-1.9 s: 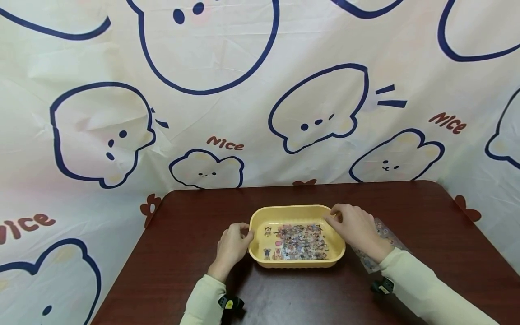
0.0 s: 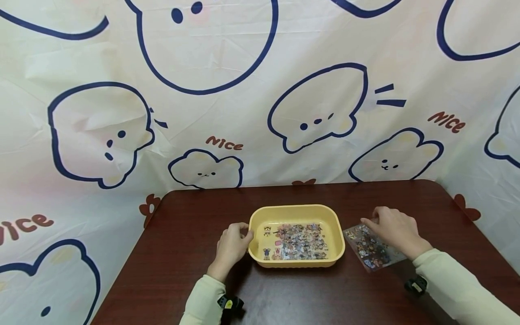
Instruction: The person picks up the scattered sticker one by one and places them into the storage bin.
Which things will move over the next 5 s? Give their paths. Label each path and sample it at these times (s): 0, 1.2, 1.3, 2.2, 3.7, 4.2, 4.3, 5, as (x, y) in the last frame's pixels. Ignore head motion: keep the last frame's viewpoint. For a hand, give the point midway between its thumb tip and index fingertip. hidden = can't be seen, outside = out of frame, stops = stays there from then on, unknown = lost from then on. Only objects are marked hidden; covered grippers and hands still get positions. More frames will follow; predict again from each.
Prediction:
clear cartoon sticker sheet: (374, 247) (374, 244) (374, 244) (374, 243) (377, 239) (380, 238) (380, 238) (383, 232)
right hand: (363, 222) (375, 238) (375, 237) (375, 237) (382, 228) (384, 227) (384, 227) (388, 223)

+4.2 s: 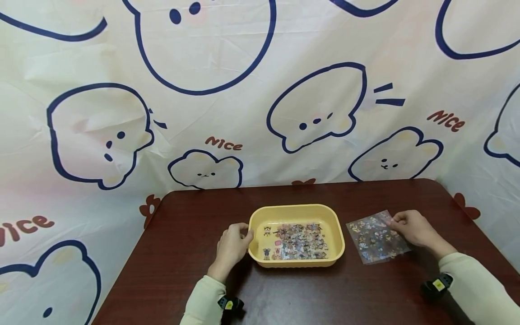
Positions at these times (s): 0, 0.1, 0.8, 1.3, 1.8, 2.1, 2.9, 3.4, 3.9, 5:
clear cartoon sticker sheet: (379, 237) (379, 238) (381, 231) (380, 226) (377, 221) (374, 219) (362, 221) (355, 224) (346, 225) (326, 228)
right hand: (384, 226) (384, 226) (388, 223) (388, 217) (385, 211) (381, 209) (370, 209) (360, 213) (352, 214) (334, 217)

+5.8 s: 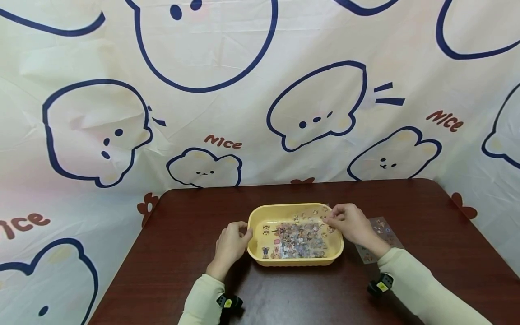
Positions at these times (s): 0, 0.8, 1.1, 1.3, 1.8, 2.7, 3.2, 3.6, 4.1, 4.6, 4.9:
clear cartoon sticker sheet: (313, 231) (306, 235) (298, 239) stops
right hand: (322, 221) (320, 214) (321, 213) (323, 213) (325, 212) (340, 210) (348, 212) (352, 214) (359, 217) (365, 219) (370, 222)

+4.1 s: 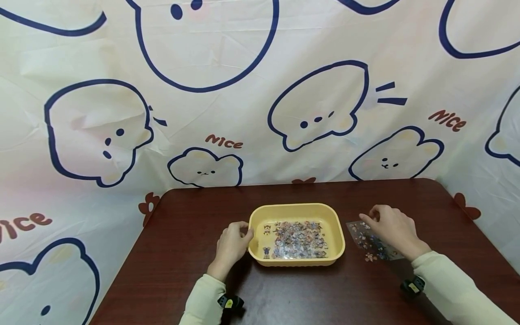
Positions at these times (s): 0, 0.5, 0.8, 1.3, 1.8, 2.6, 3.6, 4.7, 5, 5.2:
clear cartoon sticker sheet: (373, 243) (373, 243) (373, 243) (373, 243) (375, 238) (375, 238) (380, 240) (380, 234) stops
right hand: (361, 217) (366, 219) (371, 222) (379, 233) (381, 236) (380, 236) (386, 228) (388, 224) stops

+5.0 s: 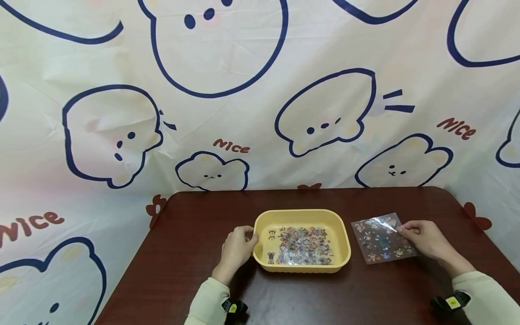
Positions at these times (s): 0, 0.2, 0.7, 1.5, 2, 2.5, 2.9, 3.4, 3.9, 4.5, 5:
clear cartoon sticker sheet: (383, 238) (384, 237) (381, 229) (379, 224) (372, 224) (364, 228) (356, 228) (349, 227) (338, 230) (329, 232) (320, 233)
right hand: (393, 230) (393, 229) (391, 222) (389, 215) (382, 216) (372, 220) (365, 222) (358, 221) (347, 223) (337, 224) (330, 224)

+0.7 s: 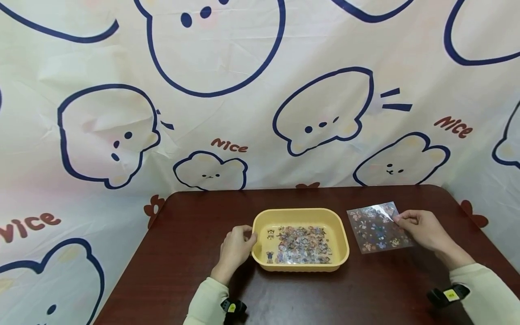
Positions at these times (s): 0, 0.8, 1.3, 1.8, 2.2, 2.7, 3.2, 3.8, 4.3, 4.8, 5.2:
clear cartoon sticker sheet: (379, 227) (377, 222) (371, 223) (362, 226) (355, 227) (347, 226) (336, 229) (327, 230) (318, 232) (312, 234) (306, 236)
right hand: (389, 220) (387, 214) (380, 215) (370, 219) (363, 220) (356, 220) (345, 222) (336, 223) (328, 223) (321, 225) (317, 226)

